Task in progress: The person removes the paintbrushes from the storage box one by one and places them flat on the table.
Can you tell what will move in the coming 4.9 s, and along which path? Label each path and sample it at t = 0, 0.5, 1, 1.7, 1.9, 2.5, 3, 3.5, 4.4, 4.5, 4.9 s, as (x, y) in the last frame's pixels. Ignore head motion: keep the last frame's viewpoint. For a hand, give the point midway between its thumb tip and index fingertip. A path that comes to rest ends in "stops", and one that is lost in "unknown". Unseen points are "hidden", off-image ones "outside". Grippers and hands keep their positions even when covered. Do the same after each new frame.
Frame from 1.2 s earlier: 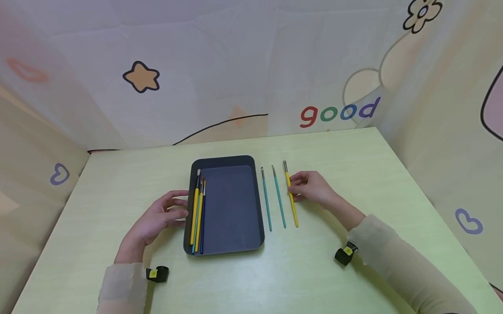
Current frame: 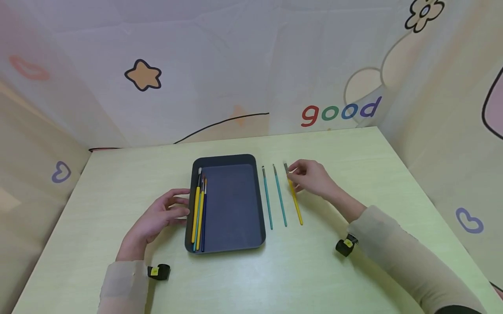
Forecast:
right hand: (287, 173) (267, 172) (246, 185) (225, 199) (219, 200) (211, 199) (212, 195) (207, 199) (203, 205) stops

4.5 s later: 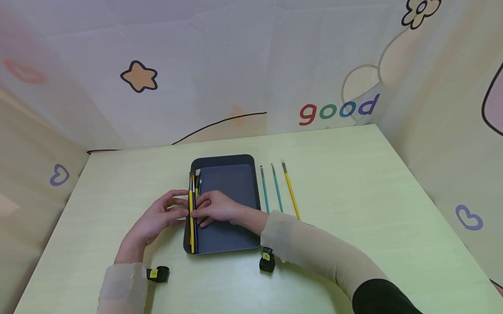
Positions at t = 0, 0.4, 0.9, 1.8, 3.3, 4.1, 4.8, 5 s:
dark blue paintbrush with orange tip: (196, 214) (198, 211) (207, 208) (231, 204) (277, 187) (295, 185) (300, 186) (302, 187)
right hand: (199, 208) (200, 208) (209, 200) (231, 193) (276, 178) (293, 177) (298, 179) (300, 180)

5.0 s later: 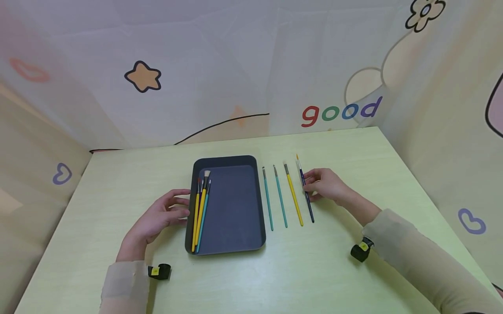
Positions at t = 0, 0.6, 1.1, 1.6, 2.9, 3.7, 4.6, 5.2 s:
right hand: (302, 181) (303, 183) (303, 183) (304, 183) (267, 180) (238, 186) (218, 201) (209, 202)

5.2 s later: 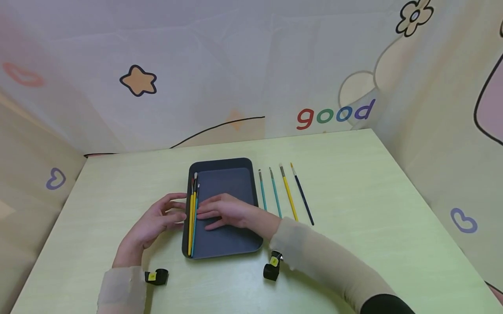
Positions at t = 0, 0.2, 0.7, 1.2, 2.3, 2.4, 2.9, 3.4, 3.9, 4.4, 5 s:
yellow paintbrush with brown bristles: (192, 216) (192, 216) (197, 216) (198, 217) (212, 213) (214, 213) (231, 212) (252, 202) (274, 198) (293, 196) (309, 190)
right hand: (206, 205) (205, 204) (202, 208) (202, 211) (215, 203) (216, 203) (231, 201) (251, 192) (273, 189) (291, 186) (305, 182)

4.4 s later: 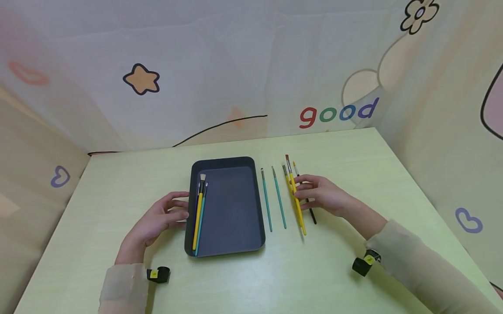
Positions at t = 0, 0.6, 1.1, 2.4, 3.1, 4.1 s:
yellow paintbrush with brown bristles: (296, 194) (312, 189) (318, 189) (312, 193) (315, 191) (316, 191)
right hand: (293, 185) (307, 181) (314, 182) stops

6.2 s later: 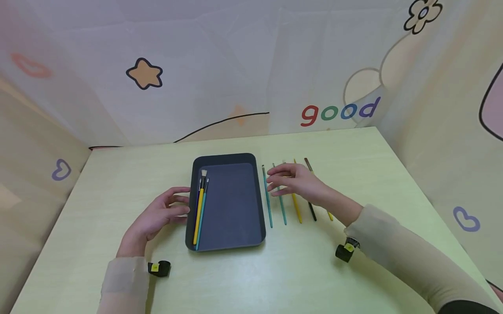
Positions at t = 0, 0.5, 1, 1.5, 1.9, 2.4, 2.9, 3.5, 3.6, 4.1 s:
thick yellow paintbrush with wide white bristles: (200, 207) (200, 207) (200, 207) (200, 207) (197, 205) (196, 205) (197, 205) (205, 202) (206, 203) (224, 194)
right hand: (271, 176) (238, 185) (220, 199) (211, 199) (208, 200) (203, 202) (202, 202) (208, 199) (210, 200) (227, 189)

